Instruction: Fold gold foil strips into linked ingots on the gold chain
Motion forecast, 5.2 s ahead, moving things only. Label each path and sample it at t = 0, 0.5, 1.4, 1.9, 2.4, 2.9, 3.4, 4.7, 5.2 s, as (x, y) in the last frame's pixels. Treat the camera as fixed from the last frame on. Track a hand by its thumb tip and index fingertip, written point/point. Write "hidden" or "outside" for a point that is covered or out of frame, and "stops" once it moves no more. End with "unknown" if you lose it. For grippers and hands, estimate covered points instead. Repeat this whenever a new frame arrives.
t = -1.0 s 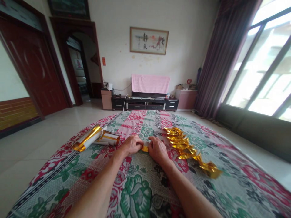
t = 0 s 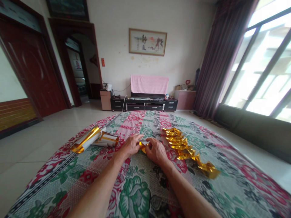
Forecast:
left hand: (140, 144)/(145, 137) (139, 145)/(145, 139) (144, 151)/(146, 151) (145, 149)/(147, 151) (144, 150)/(146, 150) (144, 150)/(147, 152) (144, 150)/(146, 152) (143, 147)/(144, 149) (142, 146)/(144, 148)
right hand: (149, 146)/(146, 142) (151, 147)/(147, 146) (150, 148)/(146, 150) (151, 151)/(147, 150) (150, 150)/(148, 151) (152, 147)/(147, 148) stops

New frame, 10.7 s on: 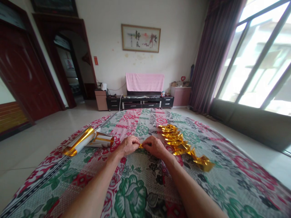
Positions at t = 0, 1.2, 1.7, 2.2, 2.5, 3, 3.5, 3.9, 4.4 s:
left hand: (137, 145)/(140, 146) (133, 141)/(136, 140) (136, 143)/(139, 138) (136, 145)/(140, 145) (135, 144)/(138, 145) (136, 145)/(140, 147) (139, 144)/(141, 148) (137, 144)/(140, 146) (137, 141)/(136, 147)

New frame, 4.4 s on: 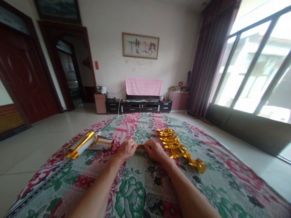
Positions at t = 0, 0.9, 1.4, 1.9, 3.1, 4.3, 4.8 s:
left hand: (136, 145)/(135, 150) (135, 144)/(135, 147) (137, 146)/(139, 146) stops
right hand: (146, 146)/(144, 150) (146, 144)/(144, 145) (145, 144)/(144, 147) (145, 145)/(142, 145) stops

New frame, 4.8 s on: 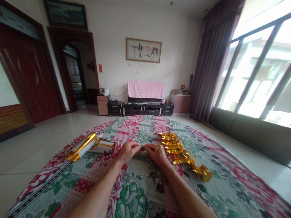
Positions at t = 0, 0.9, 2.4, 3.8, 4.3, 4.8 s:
right hand: (146, 147)/(143, 149) (147, 147)/(144, 150) (144, 143)/(142, 142) (144, 145)/(142, 143) (147, 144)/(143, 142) (147, 143)/(144, 142)

